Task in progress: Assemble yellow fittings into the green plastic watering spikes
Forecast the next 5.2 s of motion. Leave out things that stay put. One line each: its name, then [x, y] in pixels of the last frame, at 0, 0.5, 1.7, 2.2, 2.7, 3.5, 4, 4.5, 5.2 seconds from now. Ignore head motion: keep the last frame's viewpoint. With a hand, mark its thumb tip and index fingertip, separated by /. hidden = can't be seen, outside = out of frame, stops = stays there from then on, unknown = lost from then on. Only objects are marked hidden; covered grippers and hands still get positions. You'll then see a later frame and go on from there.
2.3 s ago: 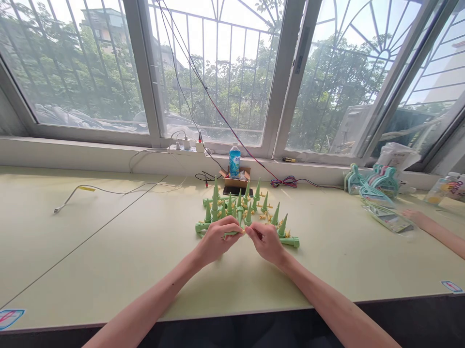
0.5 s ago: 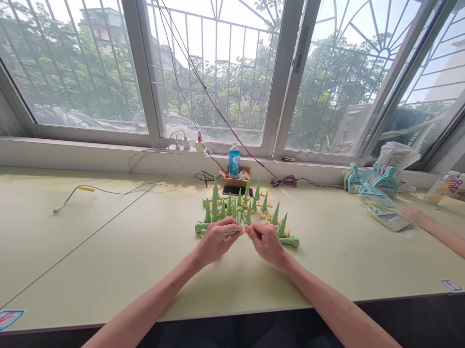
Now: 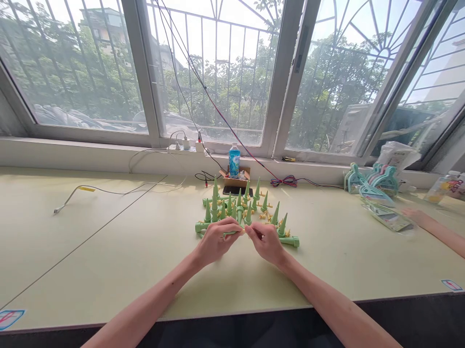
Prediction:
green plastic watering spike: [231, 233] [231, 233] [236, 229] [236, 229] [234, 229] [235, 230] [241, 230] [251, 227] [262, 211]
left hand: [242, 231]/[245, 236] [242, 232]/[245, 236] [241, 225]/[242, 225] [237, 221]/[238, 227] [236, 222]/[236, 229] [241, 233]/[238, 238] [235, 225]/[236, 227] [236, 227]/[229, 243] [243, 239]/[226, 250]
right hand: [247, 228]/[255, 241] [247, 228]/[255, 241] [252, 223]/[252, 232] [249, 225]/[243, 220] [241, 234]/[239, 223] [234, 243]/[237, 229] [241, 239]/[240, 235] [249, 227]/[249, 230] [258, 213]/[259, 214]

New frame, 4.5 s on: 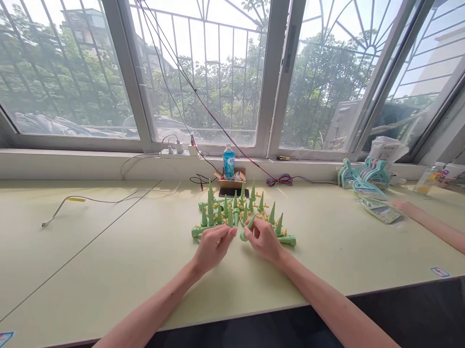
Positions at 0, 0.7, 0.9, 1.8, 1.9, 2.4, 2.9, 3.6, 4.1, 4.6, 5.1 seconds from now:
green plastic watering spike: [248, 228] [258, 213] [257, 201] [249, 201] [248, 201] [247, 202] stops
left hand: [234, 230]/[228, 246] [242, 242]/[225, 254] [242, 242]/[226, 255] [242, 242]/[226, 256] [242, 243]/[226, 255] [242, 244]/[227, 258] [238, 235]/[223, 251] [233, 231]/[220, 247] [200, 232]/[198, 227] [203, 234]/[201, 233] [203, 233]/[202, 235]
right hand: [247, 229]/[247, 231] [256, 214]/[257, 215] [254, 200]/[255, 201] [247, 203]/[250, 207] [247, 204]/[250, 208] [245, 205]/[247, 208] [242, 230]/[240, 231] [240, 237]/[240, 241] [240, 241]/[236, 243] [240, 241]/[236, 242] [237, 242]/[229, 231]

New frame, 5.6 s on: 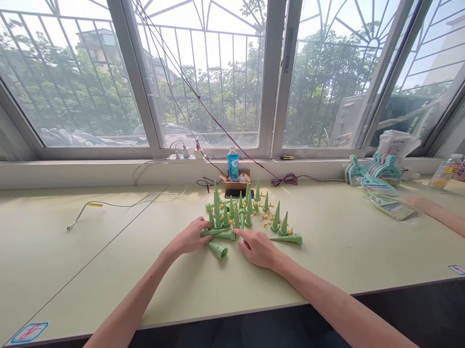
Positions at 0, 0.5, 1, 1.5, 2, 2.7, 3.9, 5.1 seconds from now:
green plastic watering spike: [214, 232] [216, 229] [246, 229] [252, 234] [252, 227] [242, 237] stops
small yellow fitting: hidden hidden hidden hidden hidden hidden [251, 234] [247, 225]
left hand: [211, 236]/[211, 235] [213, 233]/[212, 233] [249, 238]/[242, 237] [255, 241]/[250, 240] [253, 233]/[250, 230] [243, 235]/[240, 230] [241, 232]/[242, 236] [243, 228]/[242, 233]
right hand: [242, 243]/[233, 231] [241, 243]/[233, 231] [254, 216]/[255, 231] [254, 216]/[259, 229] [255, 214]/[253, 225] [245, 238]/[249, 240] [250, 232]/[256, 236] [248, 223]/[251, 229]

